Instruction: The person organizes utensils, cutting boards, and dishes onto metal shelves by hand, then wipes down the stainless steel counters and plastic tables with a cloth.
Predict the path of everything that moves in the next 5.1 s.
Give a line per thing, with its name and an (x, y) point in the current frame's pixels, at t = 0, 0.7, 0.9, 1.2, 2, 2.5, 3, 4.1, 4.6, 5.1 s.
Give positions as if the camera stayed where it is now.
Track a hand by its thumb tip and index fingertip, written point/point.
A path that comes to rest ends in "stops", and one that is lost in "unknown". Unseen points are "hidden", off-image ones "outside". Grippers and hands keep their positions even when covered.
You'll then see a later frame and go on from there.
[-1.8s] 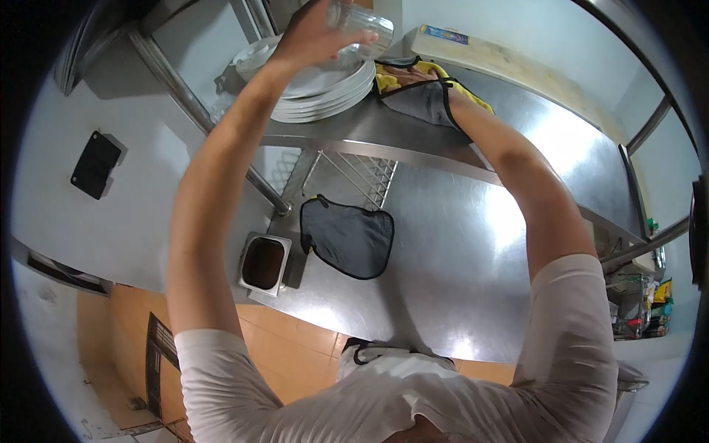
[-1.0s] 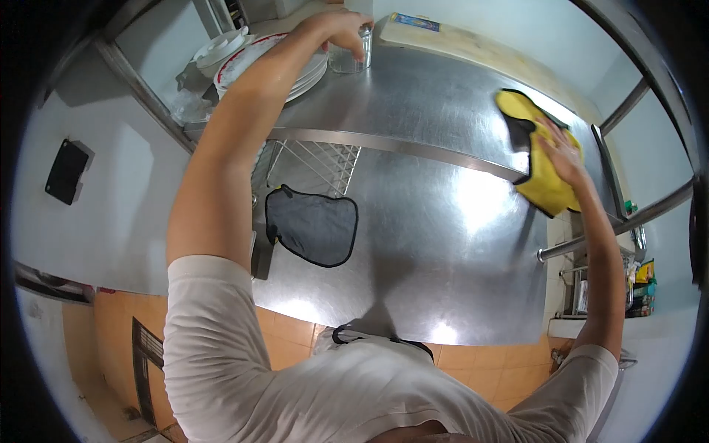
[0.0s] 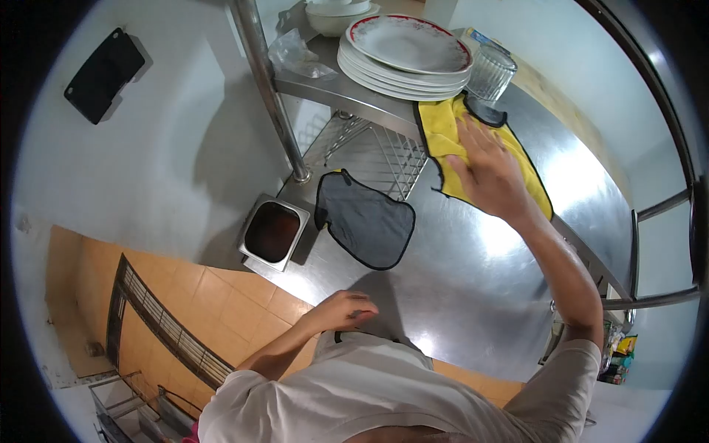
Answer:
yellow and gray cleaning cloth: (471, 150) (342, 120) (339, 121) (441, 152) (617, 201) (612, 246) (531, 198) (520, 219) (546, 400) (541, 429)
left hand: (371, 313)/(377, 310) (350, 296)/(354, 292) (350, 296)/(354, 292) (356, 296)/(360, 293) (438, 364)/(442, 361) (434, 362)/(437, 358) (328, 346)/(331, 343) (317, 332)/(321, 331) (483, 402)/(489, 399) (543, 422)/(548, 420)
right hand: (454, 158)/(465, 124) (346, 126)/(341, 104) (352, 125)/(343, 105) (473, 180)/(464, 148) (607, 190)/(606, 181) (618, 244)/(619, 230) (530, 190)/(539, 163) (532, 222)/(542, 199) (553, 415)/(556, 400) (545, 440)/(545, 430)

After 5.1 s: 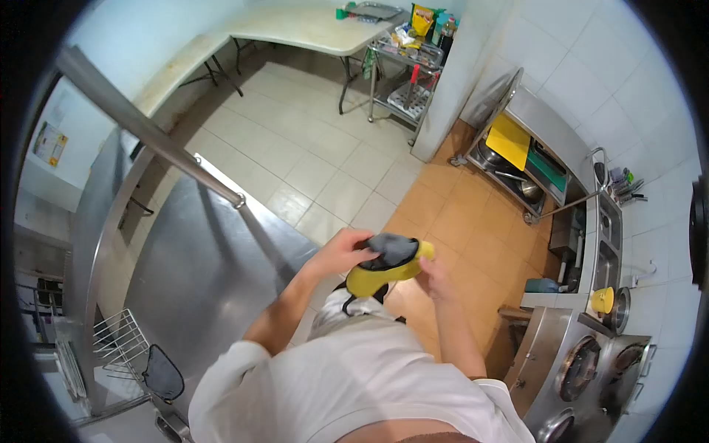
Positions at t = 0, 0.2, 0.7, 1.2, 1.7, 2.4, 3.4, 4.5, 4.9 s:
yellow and gray cleaning cloth: (388, 262) (445, 202) (449, 126) (389, 70) (359, 32) (348, 34) (343, 39) (304, 34) (278, 18)
left hand: (373, 258)/(381, 243) (422, 181)/(426, 180) (453, 79)/(459, 74) (342, 86)/(339, 85) (292, 105)/(292, 106) (263, 75)/(262, 79) (246, 60)/(247, 60) (214, 78)/(216, 80) (224, 43)/(224, 42)
right hand: (421, 255)/(408, 243) (476, 215)/(463, 210) (458, 134)/(449, 133) (398, 60)/(389, 62) (364, 27)/(359, 29) (343, 31)/(353, 29) (337, 42)/(346, 38) (296, 37)/(300, 34) (271, 23)/(273, 18)

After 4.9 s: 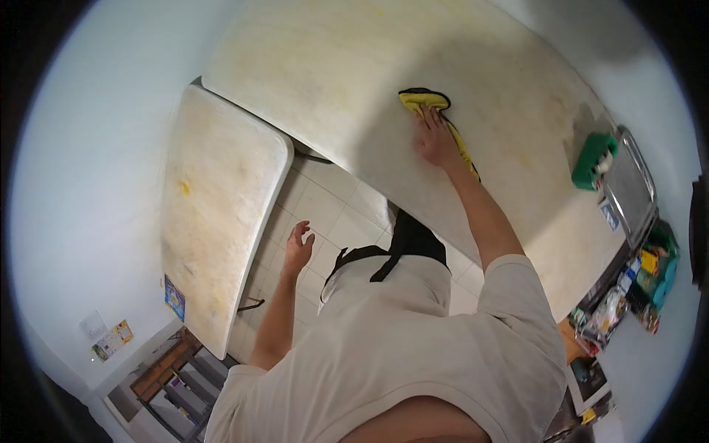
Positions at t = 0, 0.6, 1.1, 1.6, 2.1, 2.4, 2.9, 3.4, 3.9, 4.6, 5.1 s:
yellow and gray cleaning cloth: (436, 117) (461, 112) (347, 77) (223, 71) (268, 12) outside (237, 27) outside (226, 57) outside outside
left hand: (312, 236)/(307, 222) (287, 234)/(276, 222) (242, 137)/(231, 130) (228, 124)/(214, 126) (231, 128)/(212, 128) stops
right hand: (419, 139)/(418, 111) (448, 120)/(461, 99) (342, 94)/(340, 75) (218, 85)/(210, 78) (264, 13)/(268, 3) outside (238, 27)/(236, 16) outside (218, 77)/(209, 74) outside (301, 8)/outside

